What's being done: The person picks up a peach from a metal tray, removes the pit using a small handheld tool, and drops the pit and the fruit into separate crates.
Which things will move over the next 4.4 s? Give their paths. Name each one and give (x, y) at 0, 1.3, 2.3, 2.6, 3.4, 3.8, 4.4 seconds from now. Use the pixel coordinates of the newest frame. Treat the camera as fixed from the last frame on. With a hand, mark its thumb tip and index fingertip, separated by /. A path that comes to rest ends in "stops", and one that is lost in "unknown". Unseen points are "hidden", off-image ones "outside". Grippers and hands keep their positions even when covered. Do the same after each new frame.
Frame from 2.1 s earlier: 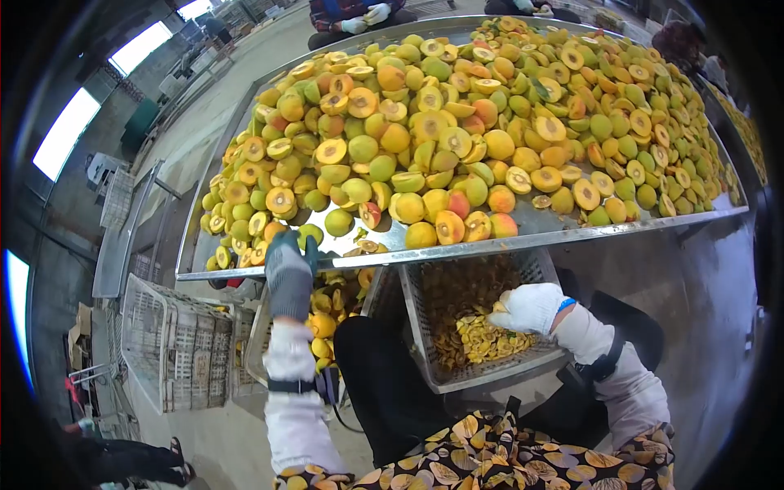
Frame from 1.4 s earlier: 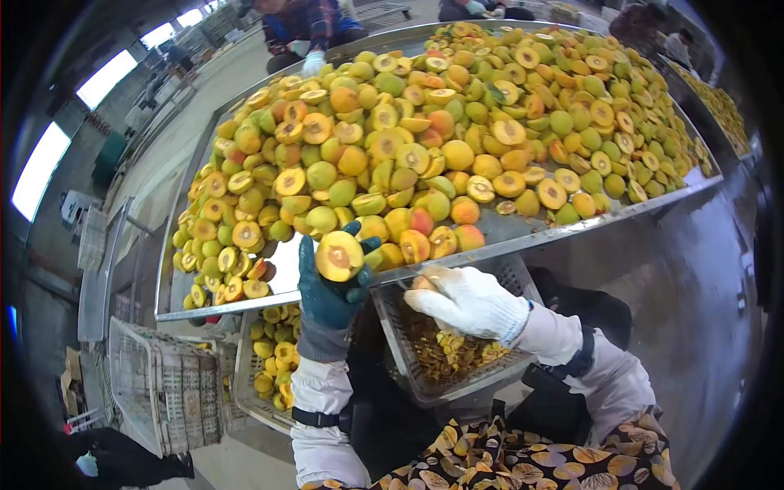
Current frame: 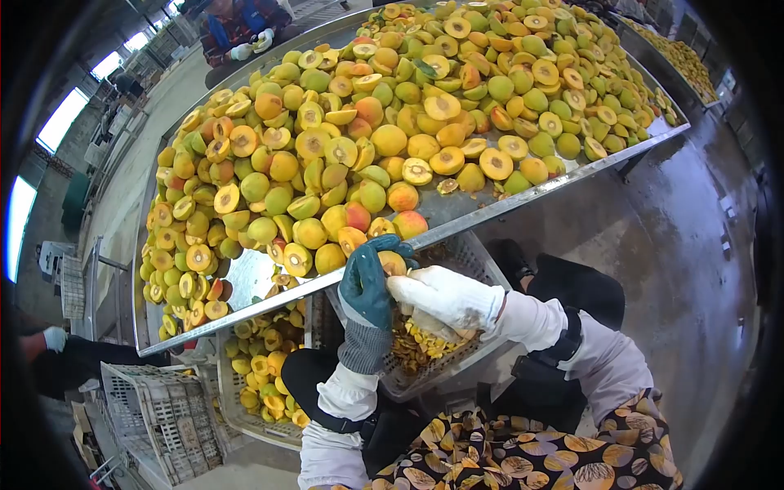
small metal pitting tool: (402, 277) (410, 281) (380, 272) (391, 267) (386, 274) (388, 269) (400, 269)
yellow peach half: (391, 263) (373, 282) hidden hidden hidden hidden hidden
yellow peach half: (296, 258) (296, 258) (341, 270) (360, 271) (369, 258) (379, 257) (395, 251)
left hand: (361, 251)/(391, 242) (354, 254)/(379, 266) (348, 269)/(340, 235) (359, 265)/(357, 238) (343, 254)/(368, 237) (355, 257)/(378, 237) (365, 250)/(396, 232)
right hand: (392, 282)/(410, 316) (406, 299)/(429, 279) (401, 274)/(387, 324) (393, 287)/(401, 311) (379, 289)/(400, 317) (392, 283)/(412, 319) (399, 286)/(417, 314)

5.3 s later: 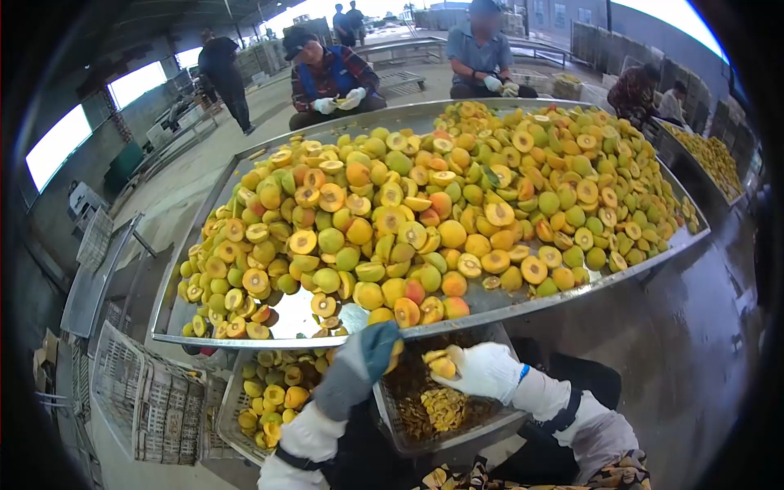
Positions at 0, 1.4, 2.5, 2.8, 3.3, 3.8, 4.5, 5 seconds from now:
small metal pitting tool: (439, 361) (423, 359) (451, 347) (449, 344) (455, 355) (427, 366) (442, 371) (423, 326)
red-blushed peach half: hidden (333, 280) (433, 342) (447, 336) (453, 335) (421, 342) hidden hidden
left hand: (388, 335)/(390, 341) (341, 273)/(337, 266) (441, 334)/(435, 319) (437, 326)/(443, 320) (434, 319)/(458, 324) (400, 315)/(431, 327) (327, 274)/(310, 273) (389, 299)/(402, 290)
right hand: (437, 377)/(453, 362) (419, 371)/(429, 358) (457, 358)/(454, 372) (450, 362)/(451, 363) (459, 342)/(462, 380) (426, 370)/(441, 390) (432, 382)/(452, 371) (426, 336)/(430, 354)

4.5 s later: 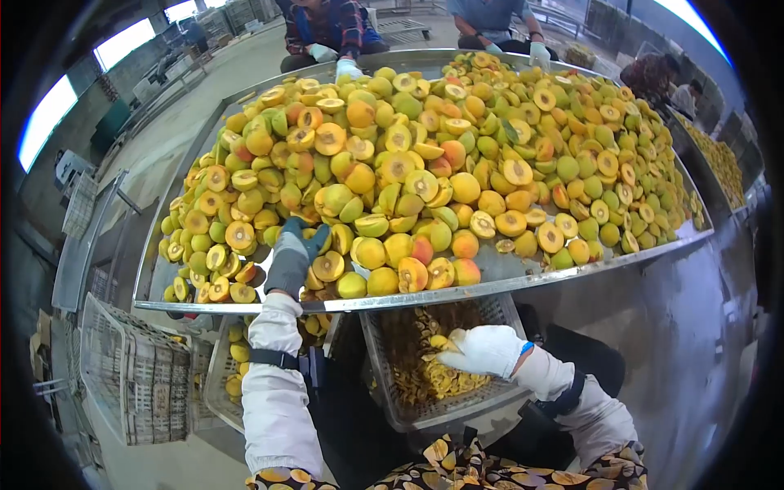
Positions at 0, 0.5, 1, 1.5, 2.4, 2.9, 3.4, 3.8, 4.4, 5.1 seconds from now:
small metal pitting tool: (451, 344) (441, 298) (455, 303) (455, 310) (461, 311) (465, 323) (477, 329) (475, 343) (451, 339) (457, 314)
yellow peach half: hidden (418, 288) (448, 291) (452, 298) (455, 300) (467, 308) (476, 311) (479, 322) hidden hidden
yellow peach half: (328, 266) (328, 266) (328, 266) (328, 266) (328, 266) (328, 266) (328, 266) (328, 266) (296, 283) (364, 297)
left hand: (322, 228)/(302, 226) (401, 264)/(416, 252) (423, 277)/(446, 265) (419, 283)/(448, 269) (421, 287)/(453, 275) (449, 300)/(467, 290) (464, 294)/(481, 300) (472, 308)/(484, 310) (316, 288)/(324, 291) (373, 291)/(380, 280)
right hand: (441, 357)/(460, 344) (446, 312)/(445, 330) (462, 319)/(471, 316) (460, 330)/(467, 320) (461, 331)/(465, 322) (465, 345)/(460, 338) (476, 328)/(472, 358) (472, 337)/(468, 369) (443, 354)/(459, 340) (444, 333)/(437, 337)

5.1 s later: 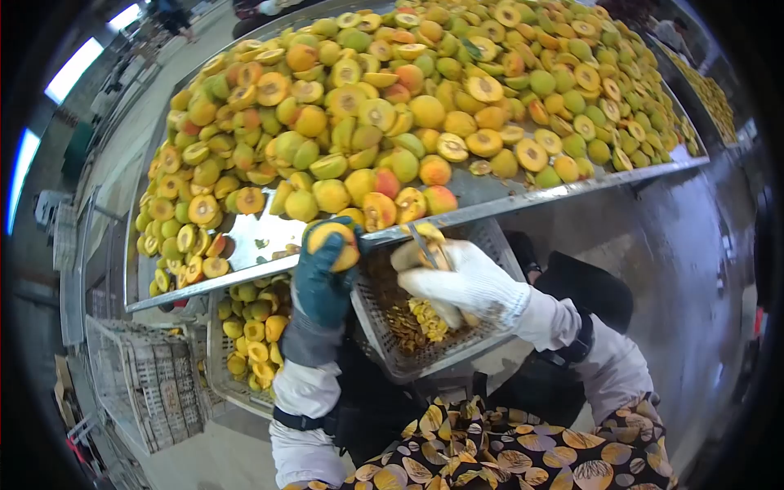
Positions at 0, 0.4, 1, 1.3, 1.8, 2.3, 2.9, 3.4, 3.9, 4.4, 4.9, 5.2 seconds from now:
small metal pitting tool: (424, 247) (437, 227) (431, 256) (423, 252) (422, 251) (436, 263) (445, 268) (429, 274) (444, 282) (374, 249) (408, 240) (415, 240)
yellow peach half: (333, 245) (405, 242) (388, 245) (397, 238) (400, 242) (424, 238) (440, 227) (433, 242) hidden hidden hidden hidden
yellow peach half: (203, 208) (203, 208) (203, 208) (203, 208) (203, 208) (203, 208) (203, 208) (203, 208) (245, 220) (317, 239) (392, 235) (409, 232)
left hand: (328, 236)/(336, 222) (433, 243)/(427, 221) (383, 228)/(399, 211) (387, 232)/(406, 206) (387, 231)/(416, 214) (410, 230)/(431, 233) (427, 225)/(445, 224) (406, 221)/(435, 239) (205, 209)/(188, 214) (293, 221)/(305, 212) (367, 213)/(391, 200) (376, 217)/(406, 207)
right hand: (409, 272)/(406, 278) (427, 242)/(436, 237) (438, 266)/(441, 281) (434, 272)/(427, 269) (431, 252)/(439, 302) (437, 257)/(441, 305) (452, 246)/(457, 297) (427, 292)/(442, 306) (438, 299)/(461, 287) (380, 274)/(388, 277) (405, 261)/(429, 255) (411, 264)/(426, 261)

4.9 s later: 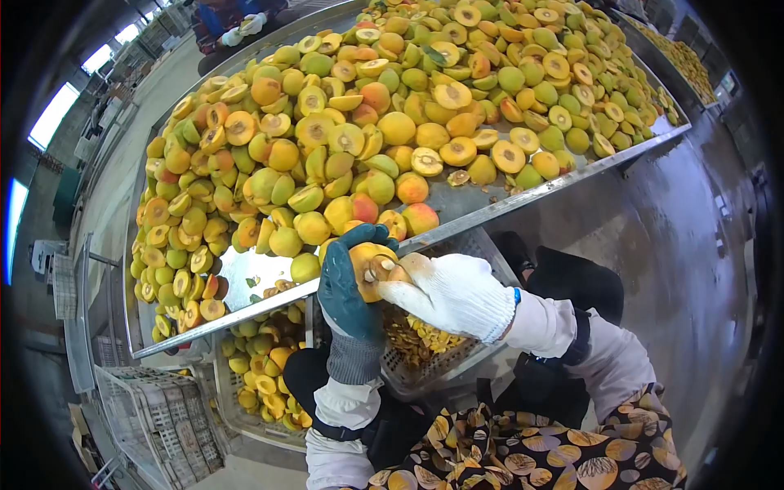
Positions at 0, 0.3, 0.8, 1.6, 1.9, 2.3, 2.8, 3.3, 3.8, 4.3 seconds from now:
small metal pitting tool: (387, 269) (395, 269) (397, 280) (422, 280) (432, 275) (435, 283) (441, 300) (397, 289) (403, 267) (398, 289)
yellow peach half: (371, 267) (387, 263) (388, 264) (422, 264) (432, 256) (435, 264) hidden hidden hidden hidden
orange-yellow peach half: (245, 235) (245, 235) (245, 235) (245, 235) (245, 235) (245, 235) (266, 243) (294, 252) (385, 266) (390, 271)
left hand: (342, 252)/(367, 232) (350, 255)/(382, 236) (357, 266)/(381, 240) (388, 257)/(421, 241) (400, 238)/(435, 234) (411, 237)/(448, 245) (267, 274)/(245, 269) (285, 255)/(291, 229) (406, 265)/(384, 233) (366, 261)/(391, 246)
right hand: (386, 293)/(412, 280) (393, 295)/(410, 286) (405, 272)/(416, 320) (426, 288)/(443, 323) (439, 268)/(451, 317) (438, 284)/(457, 320) (438, 317)/(460, 303) (406, 308)/(422, 323) (405, 294)/(423, 275) (403, 300)/(415, 313)

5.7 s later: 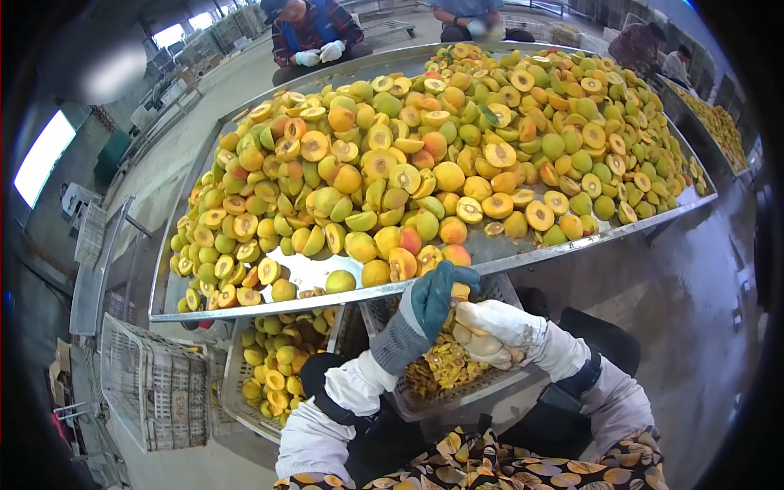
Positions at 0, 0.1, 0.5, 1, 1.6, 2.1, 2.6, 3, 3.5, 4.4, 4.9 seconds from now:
small metal pitting tool: (458, 307) (454, 312) (469, 324) (458, 340) (438, 278) (444, 290) (441, 294) (447, 300) (454, 292) (466, 335) (434, 315)
yellow peach half: (268, 271) (268, 271) (268, 271) (328, 273) (415, 275) (439, 279) (442, 283) (444, 282) (457, 274) hidden hidden
left hand: (446, 269)/(468, 281) (445, 268)/(464, 286) (297, 298)/(294, 309) (285, 264)/(270, 258) (418, 269)/(402, 243) (412, 268)/(438, 257) (416, 270)/(440, 264) (418, 272)/(442, 266) (434, 261)/(461, 261) (294, 246)/(278, 255) (300, 249)/(312, 239)
right hand: (461, 306)/(465, 341) (451, 323)/(459, 339) (460, 340)/(480, 329) (451, 356)/(470, 345) (443, 288)/(434, 321) (450, 307)/(450, 303) (443, 311)/(443, 327) (440, 305)/(446, 336) (463, 285)/(465, 329) (459, 350)/(479, 340) (438, 330)/(447, 338)

